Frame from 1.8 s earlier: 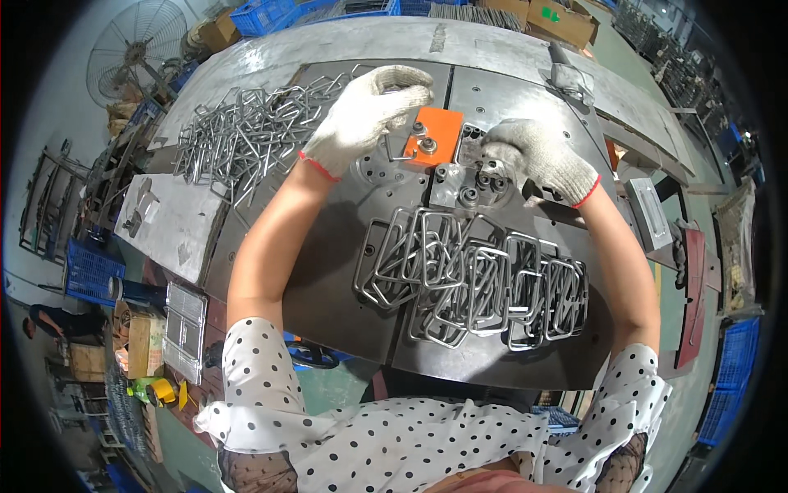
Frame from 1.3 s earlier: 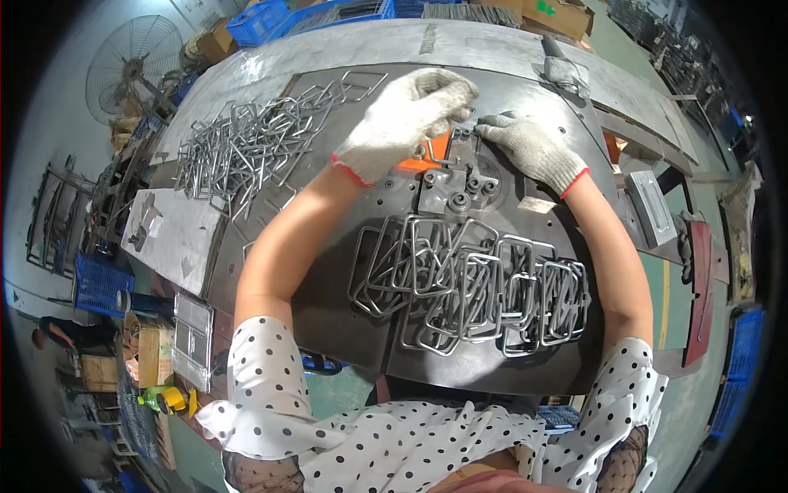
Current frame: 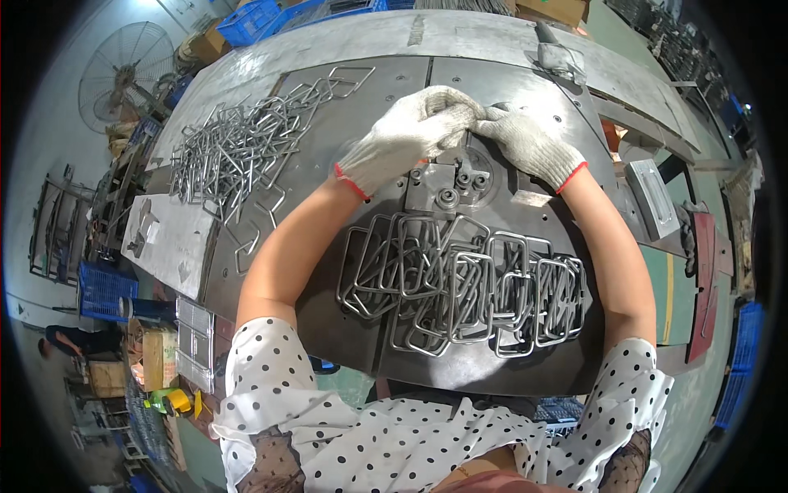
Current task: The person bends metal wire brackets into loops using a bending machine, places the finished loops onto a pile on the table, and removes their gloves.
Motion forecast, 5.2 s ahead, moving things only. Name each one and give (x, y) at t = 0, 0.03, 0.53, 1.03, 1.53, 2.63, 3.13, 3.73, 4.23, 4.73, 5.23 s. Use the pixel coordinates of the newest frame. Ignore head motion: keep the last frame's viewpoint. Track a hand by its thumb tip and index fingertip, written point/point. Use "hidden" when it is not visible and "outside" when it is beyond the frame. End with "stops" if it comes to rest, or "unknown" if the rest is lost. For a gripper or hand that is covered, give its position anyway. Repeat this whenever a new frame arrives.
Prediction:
bent metal wire bracket: (468, 145) (467, 145) (467, 146) (466, 144) (464, 154) (461, 146) (445, 145) (450, 246) (470, 285) stops
bent metal wire bracket: hidden hidden hidden hidden hidden hidden (277, 232) (270, 247) (415, 115) (451, 128) (447, 135)
bent metal wire bracket: hidden hidden hidden hidden hidden hidden hidden hidden (327, 171) (364, 165) (367, 167)
left hand: (464, 118)/(472, 119) (465, 117)/(473, 119) (463, 116)/(472, 119) (464, 116)/(473, 118) (466, 116)/(475, 118) (415, 81)/(427, 81) (239, 262)/(229, 253) (246, 231)/(248, 214) (382, 98)/(386, 87) (385, 101)/(395, 100) (386, 104)/(396, 103)
right hand: (494, 135)/(467, 122) (494, 135)/(467, 122) (495, 135)/(469, 121) (495, 135)/(467, 120) (494, 136)/(467, 121) (493, 129)/(473, 115) (415, 108)/(453, 112) (435, 221)/(456, 200) (426, 101)/(429, 88) (458, 95)/(458, 96) (478, 119)/(469, 104)

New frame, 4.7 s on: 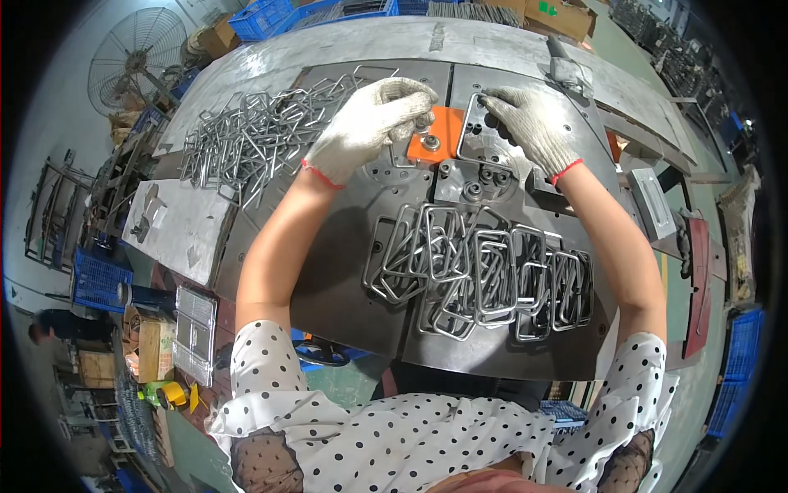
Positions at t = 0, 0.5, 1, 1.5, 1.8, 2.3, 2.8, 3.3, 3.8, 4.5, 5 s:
bent metal wire bracket: (472, 131) (466, 138) (478, 141) (483, 146) (479, 145) (482, 147) (482, 147) (480, 151) (481, 154) (486, 155) (471, 142)
bent metal wire bracket: (396, 157) (399, 159) (462, 146) hidden hidden hidden hidden hidden hidden hidden hidden
left hand: (422, 99)/(428, 99) (423, 102)/(429, 103) (480, 91)/(487, 100) (490, 113)/(495, 119) (488, 115)/(492, 119) (490, 119)/(495, 120) (492, 118)/(496, 120) (492, 117)/(497, 118) (493, 118)/(499, 119) (500, 115)/(500, 119) (306, 162)/(308, 147)
right hand: (481, 100)/(479, 102) (495, 125)/(487, 110) (500, 140)/(484, 128) (501, 141)/(485, 129) (502, 140)/(484, 128) (503, 140)/(483, 128) (503, 140)/(483, 128) (504, 141)/(482, 126) (508, 140)/(483, 124) (495, 126)/(490, 119) (443, 121)/(484, 124)

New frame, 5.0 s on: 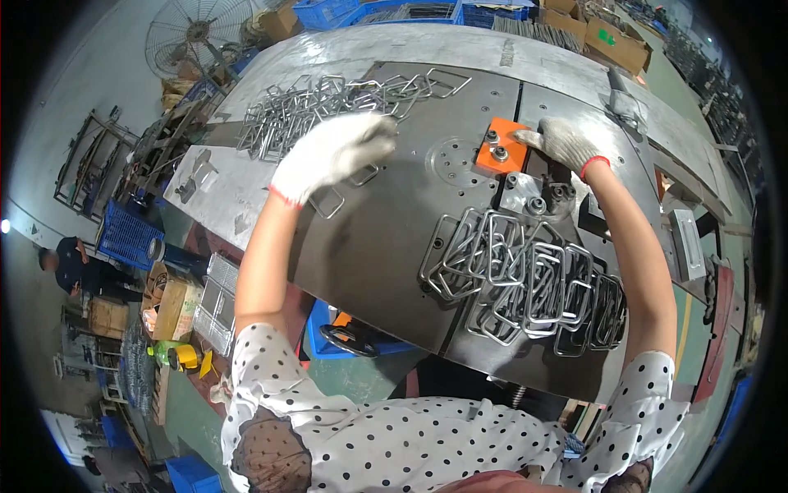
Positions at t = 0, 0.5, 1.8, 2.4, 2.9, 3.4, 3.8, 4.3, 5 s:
bent metal wire bracket: hidden hidden (498, 154) (538, 148) (535, 154) (542, 164) stops
bent metal wire bracket: (326, 201) (328, 216) (433, 164) (422, 191) (425, 196) (446, 179) (530, 166) hidden hidden
left hand: (388, 148)/(389, 134) (330, 236)/(336, 218) (478, 143)/(476, 122) (430, 133)/(443, 148) (435, 135)/(443, 150) (451, 107)/(462, 123) (564, 119)/(568, 132) (556, 129)/(562, 138) (562, 133)/(568, 141)
right hand: (516, 136)/(551, 146) (524, 120)/(544, 128) (523, 140)/(517, 120) (551, 129)/(549, 129) (569, 148)/(562, 130) (568, 165)/(556, 152) stops

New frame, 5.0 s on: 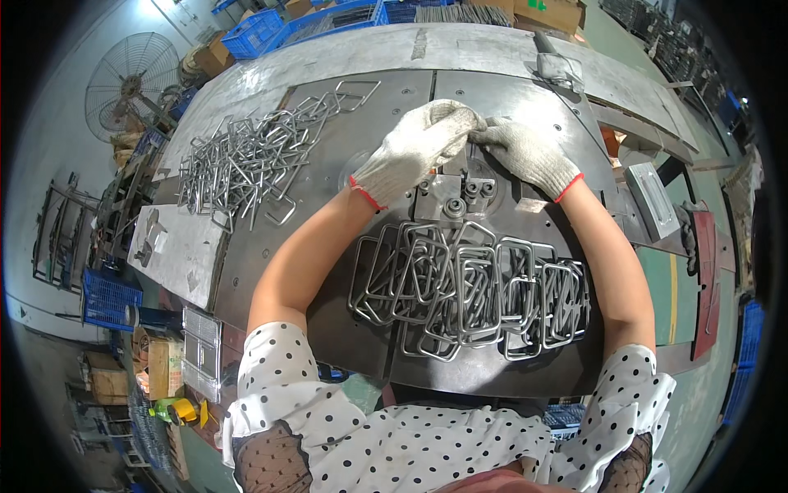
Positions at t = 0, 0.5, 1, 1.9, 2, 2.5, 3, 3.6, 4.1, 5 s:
bent metal wire bracket: (469, 154) (467, 153) (469, 156) (468, 159) (470, 158) (463, 156) (447, 228) hidden hidden hidden
bent metal wire bracket: hidden hidden hidden hidden hidden (343, 185) (295, 233) hidden hidden hidden
white knit glove with red cuff: hidden hidden hidden hidden hidden hidden hidden (497, 219) (310, 110) (330, 192)
left hand: (465, 120)/(477, 126) (464, 120)/(475, 125) (467, 121)/(478, 128) (469, 119)/(478, 126) (468, 117)/(478, 124) (354, 110)/(370, 121) (296, 180)/(314, 174) (429, 126)/(429, 121) (272, 49)/(283, 68) (267, 109)/(281, 109)
right hand: (490, 149)/(474, 138) (491, 149)/(475, 139) (491, 150)/(474, 138) (497, 146)/(477, 132) (495, 147)/(477, 132) (430, 127)/(460, 128) (417, 184)/(455, 186) (472, 127)/(412, 130) (448, 352)/(378, 322) unknown

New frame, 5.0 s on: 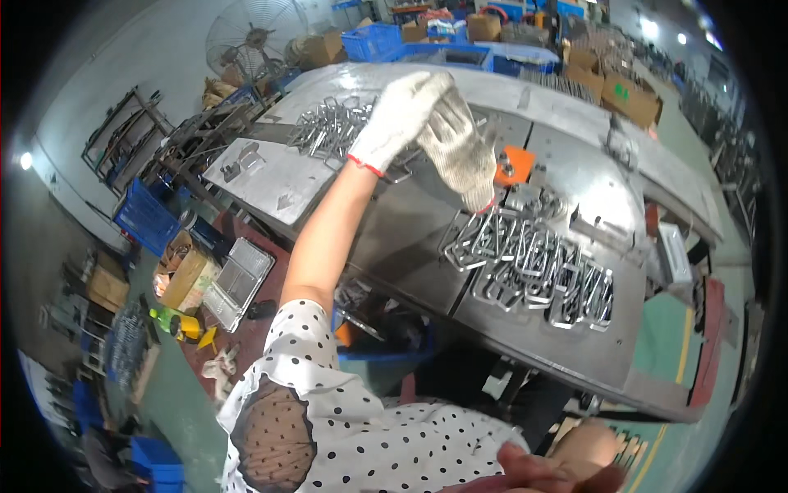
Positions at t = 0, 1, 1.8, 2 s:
white knit glove with red cuff: (459, 150) (447, 179) (464, 173) (469, 177)
left hand: (445, 84)/(443, 91) (407, 101)/(409, 97) (434, 102)/(439, 97) (442, 102)/(445, 100)
right hand: outside (698, 437)/(618, 492) outside outside/(312, 492)

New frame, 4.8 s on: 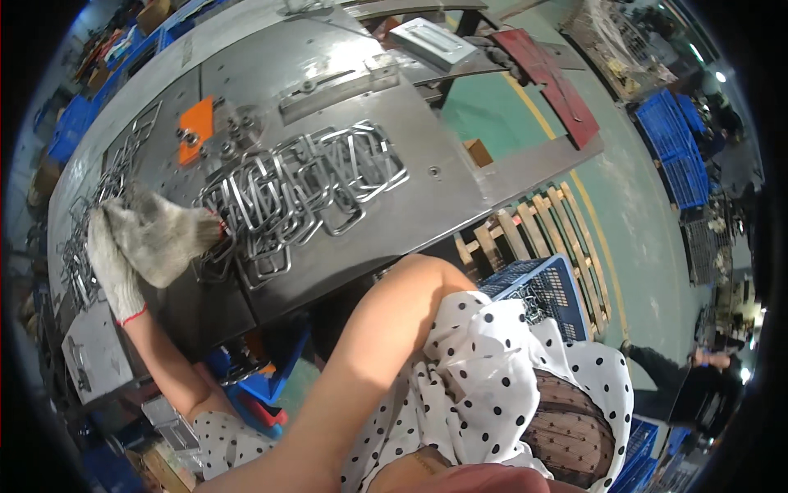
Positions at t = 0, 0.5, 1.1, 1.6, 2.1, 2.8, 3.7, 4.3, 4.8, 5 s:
white knit glove with red cuff: (160, 234) (172, 221) (186, 174) (321, 75) (329, 81) (327, 83) (321, 88) (321, 86) (324, 83) (312, 89)
left hand: (96, 213)/(115, 203) (102, 198)/(119, 189) (128, 130)/(161, 113) outside unknown
right hand: outside outside (186, 179)/(194, 167) (327, 52)/(321, 60) (339, 57)/(327, 62) (339, 61)/(329, 64) (328, 67)/(318, 75) (333, 65)/(323, 71) (332, 65)/(322, 72) (320, 69)/(311, 77)

